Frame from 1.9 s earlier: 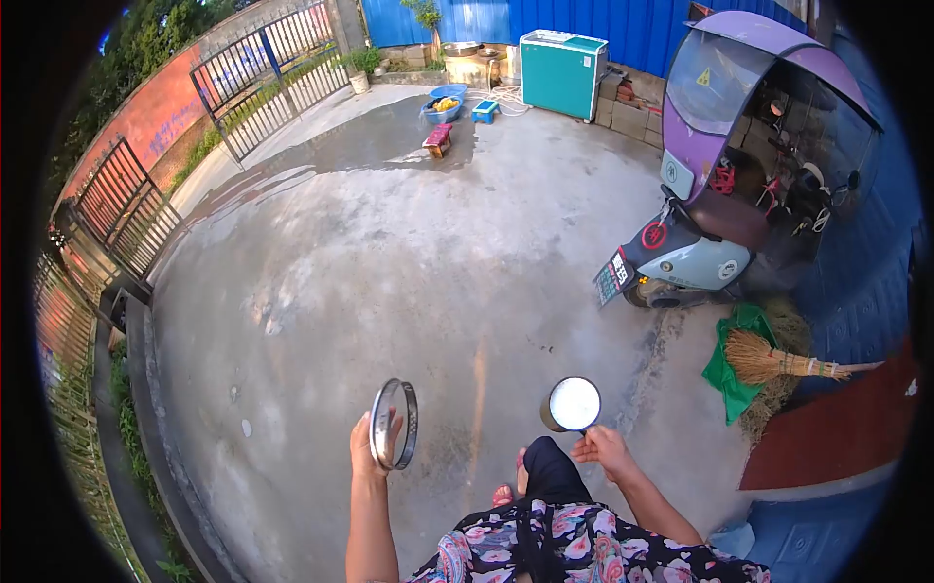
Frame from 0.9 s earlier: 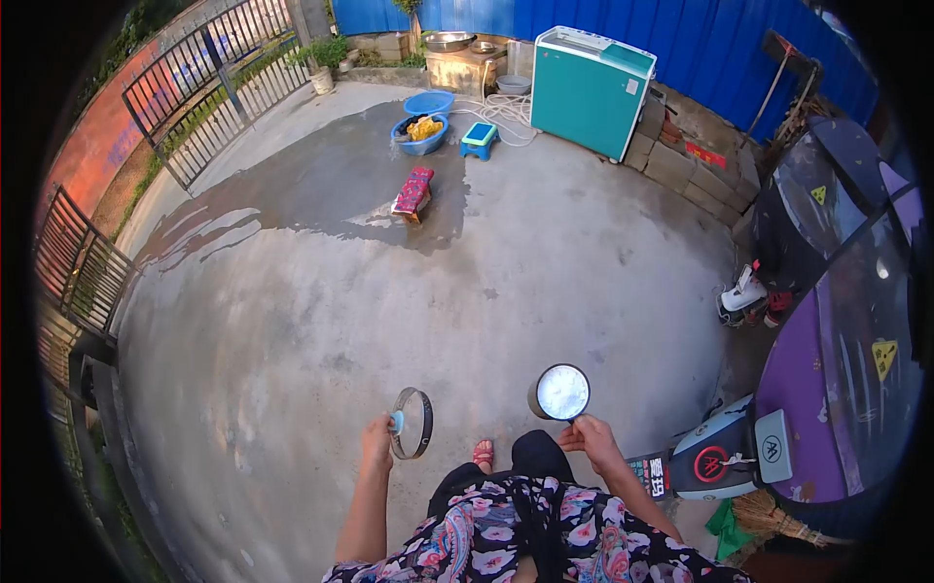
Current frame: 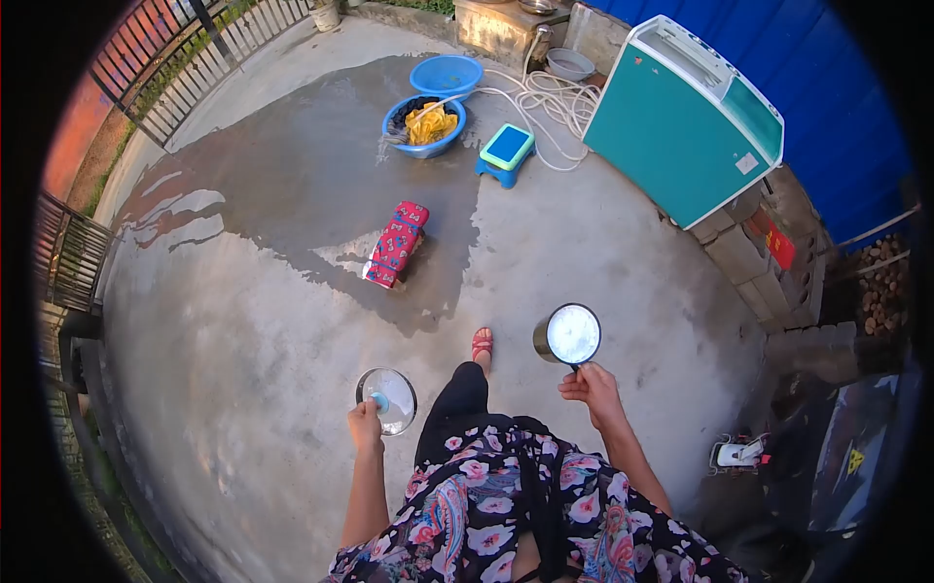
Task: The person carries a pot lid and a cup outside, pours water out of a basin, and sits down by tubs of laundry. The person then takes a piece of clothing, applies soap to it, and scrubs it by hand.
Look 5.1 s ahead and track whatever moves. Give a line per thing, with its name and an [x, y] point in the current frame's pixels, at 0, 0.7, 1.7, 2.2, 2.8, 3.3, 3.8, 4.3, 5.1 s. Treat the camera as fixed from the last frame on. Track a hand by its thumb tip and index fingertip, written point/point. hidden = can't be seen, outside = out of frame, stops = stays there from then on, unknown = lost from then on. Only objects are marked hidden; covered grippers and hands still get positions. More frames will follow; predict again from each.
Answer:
glass pot lid: [385, 402] [419, 174] [405, 79] [407, 104] [415, 98] [461, 66] [501, 51] [526, 23] [532, 19]
dark cup of white powder: [569, 335] [558, 82] [500, 28] [496, 68] [507, 101] stops
left hand: [371, 398]/[379, 409] [408, 181]/[414, 185] [400, 84]/[404, 85] [406, 110]/[410, 111] [412, 106]/[417, 106] [459, 69]/[461, 73] [500, 49]/[497, 51] [447, 73]/[435, 76] [435, 99]/[426, 107]
right hand: [587, 365]/[576, 378] [575, 99]/[573, 107] [512, 34]/[510, 37] [507, 72]/[506, 74] [512, 108]/[512, 110] [515, 109]/[516, 114] [509, 56]/[508, 57] [530, 24]/[529, 26] [548, 37]/[552, 41]

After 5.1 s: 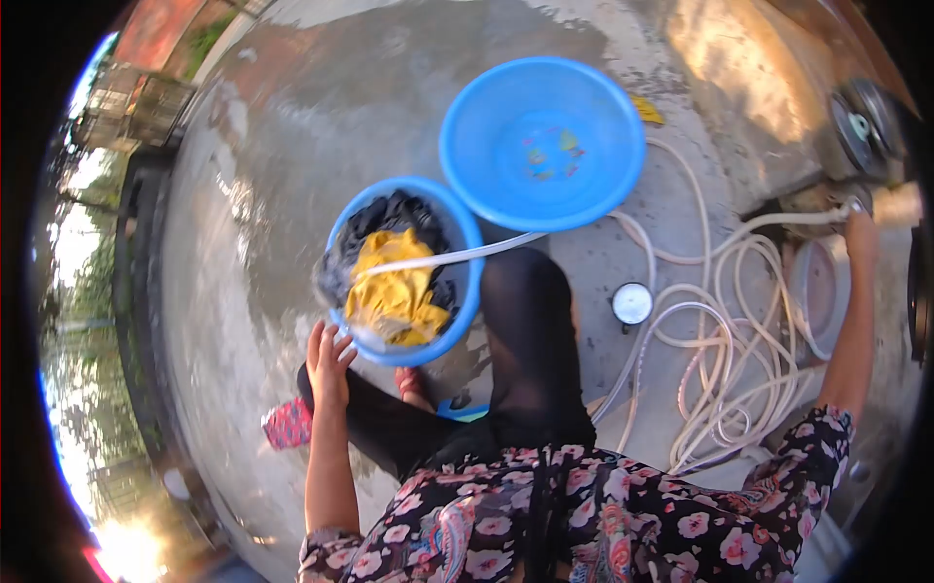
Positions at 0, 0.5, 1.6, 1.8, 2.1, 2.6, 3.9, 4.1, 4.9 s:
white hose: [722, 350] [722, 350] [635, 286] [627, 321] [666, 330] [689, 298] [704, 259] stops
left hand: [325, 336]/[322, 324] [301, 372]/[303, 358] [255, 357]/[254, 345] [259, 348]/[260, 335] [267, 336]/[269, 323] [287, 331]/[287, 323] [332, 338]/[335, 326] [347, 349]/[350, 336] [317, 357]/[315, 342]
right hand: [850, 208]/[849, 222] [813, 175]/[810, 179] [456, 220]/[469, 212] [504, 165]/[518, 169] [680, 80]/[683, 92] [744, 108]/[753, 105] [644, 245]/[650, 233] [625, 231]/[628, 221] [408, 316]/[378, 301]

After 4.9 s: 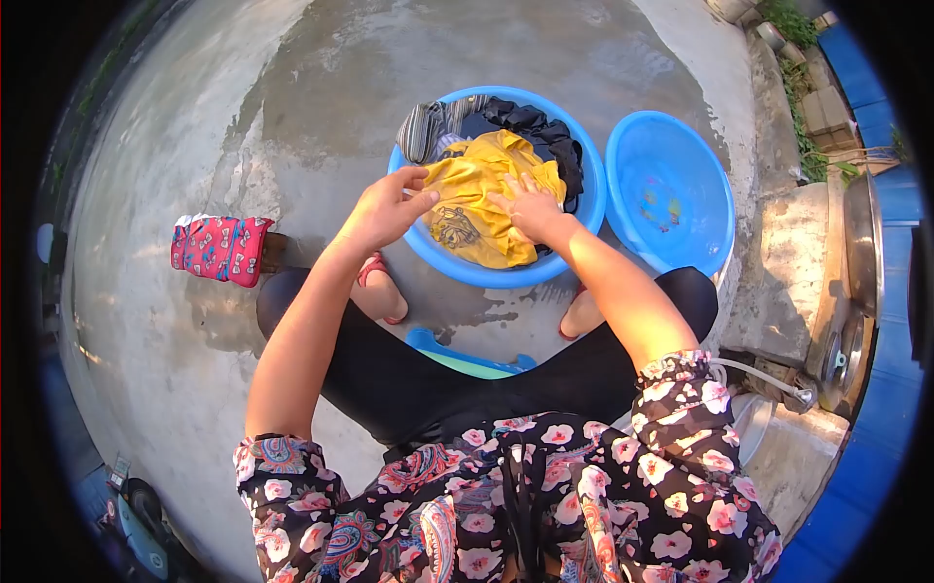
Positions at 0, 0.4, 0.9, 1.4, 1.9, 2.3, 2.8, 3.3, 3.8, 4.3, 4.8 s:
yellow garment: [486, 197] [488, 210] [468, 216] [477, 178] [499, 181] [487, 196] [487, 199] [482, 187] stops
left hand: [436, 198]/[426, 178] [450, 127]/[442, 107] [445, 110]/[441, 94] [416, 113]/[412, 99] [410, 86]/[404, 75] [430, 81]/[425, 66] [421, 82]/[415, 67] [453, 103]/[452, 84] [460, 163]/[464, 138] [387, 160]/[379, 153] [342, 190]/[343, 193]
right hand: [516, 233]/[494, 194] [495, 235]/[481, 201] [484, 206]/[489, 200] [516, 131]/[519, 133] [544, 140]/[543, 140] [519, 191]/[512, 138] [491, 185]/[515, 175] [558, 163]/[568, 155] [625, 190]/[629, 184] [622, 208]/[631, 198] [605, 218]/[610, 204]

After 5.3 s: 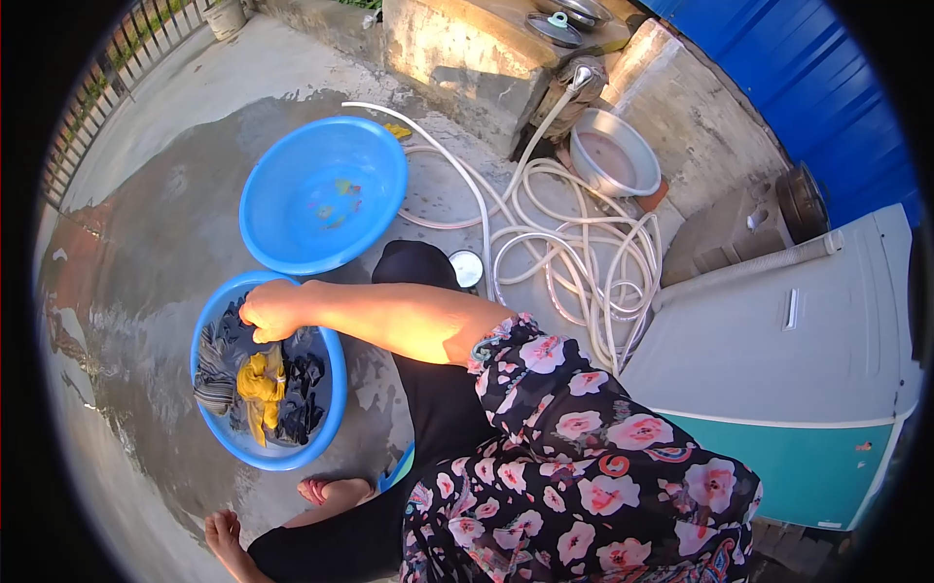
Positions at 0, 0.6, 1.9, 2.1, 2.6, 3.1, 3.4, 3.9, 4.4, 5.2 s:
pale grey plastic basin: [614, 153] [614, 153] [610, 169] [602, 190] [513, 203] [208, 167] [168, 208] [142, 255] [144, 268] [133, 225]
left hand: [214, 513]/[222, 516] [216, 428]/[208, 416] [451, 256]/[450, 240] [449, 260]/[451, 242] [388, 328]/[378, 306] [204, 407]/[177, 382] [203, 416]/[175, 390] [196, 430]/[169, 406] stops
right hand: [260, 341]/[259, 326] [444, 131]/[439, 133] [609, 209]/[606, 210] [612, 238]/[609, 238] [575, 253]/[567, 247] [228, 151]/[240, 140] [193, 203]/[212, 205] [163, 258]/[182, 253] [158, 263]/[172, 250] [148, 208]/[139, 181]

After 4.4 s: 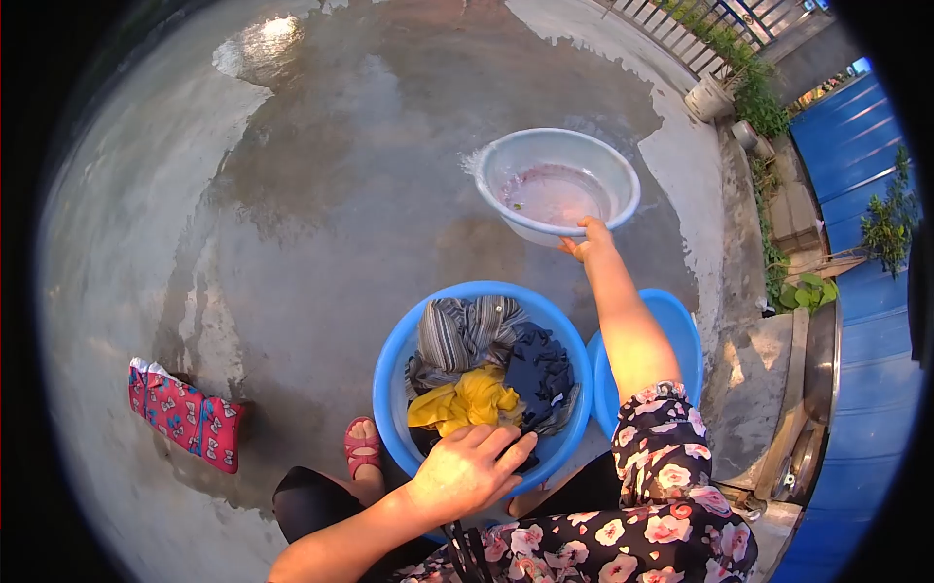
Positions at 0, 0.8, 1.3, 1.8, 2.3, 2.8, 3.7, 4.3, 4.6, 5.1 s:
pale grey plastic basin: [558, 184] [602, 156] [595, 165] [400, 166] [246, 306] [234, 397] [245, 439] [294, 561] [314, 548] [325, 517]
blue and green plastic stool: [443, 536] [443, 536] [443, 536] [443, 536] [443, 536] [443, 536] outside outside stops
left hand: [512, 482]/[530, 439] [514, 485]/[535, 440] [504, 473]/[511, 430] [372, 381]/[383, 348] [285, 375]/[296, 365] [264, 438]/[281, 424] [260, 497]/[277, 454] outside [336, 580]/[347, 572] [341, 552]/[345, 548]
right hand: [579, 221]/[585, 228] [640, 198]/[666, 175] [632, 235]/[636, 228] [538, 272]/[523, 247] [515, 351]/[493, 334] [455, 543]/[448, 526] outside [497, 577]/[495, 565] outside outside

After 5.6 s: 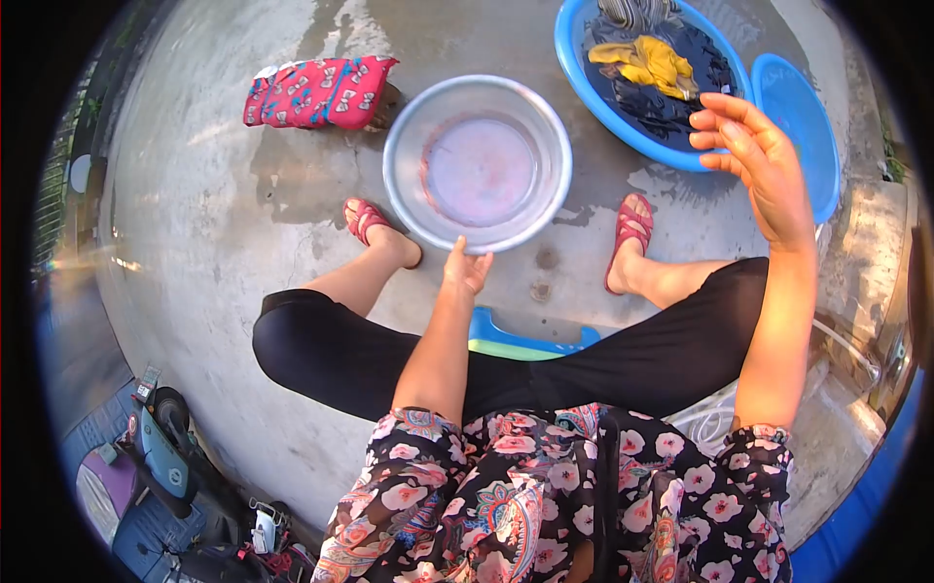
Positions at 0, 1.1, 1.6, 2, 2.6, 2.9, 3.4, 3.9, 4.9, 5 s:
pale grey plastic basin: [477, 163] [476, 162] [476, 162] [476, 162] [479, 161] [474, 167] [492, 142] [497, 137] [494, 129] [494, 129]
grey striped garment: [635, 10] [635, 10] [635, 10] [635, 10] [635, 10] [635, 10] [635, 10] [646, 20] outside outside
stool with red patterned cover: [320, 93] [314, 92] [287, 163] [285, 199] [280, 193] stops
left hand: [462, 233]/[471, 242] [327, 106]/[329, 115] [268, 203]/[273, 197] [270, 237]/[258, 241] [403, 177]/[383, 150] [417, 205]/[385, 209] [450, 208]/[426, 195] [460, 207]/[438, 202] [455, 179]/[421, 170] [472, 151]/[446, 136]
right hand: [728, 121]/[704, 102] [603, 117]/[599, 93] [620, 119]/[618, 95] [635, 131]/[632, 104] [641, 155]/[635, 129] [668, 79]/[672, 67] [642, 72]/[642, 77] [667, 74]/[676, 61] unknown

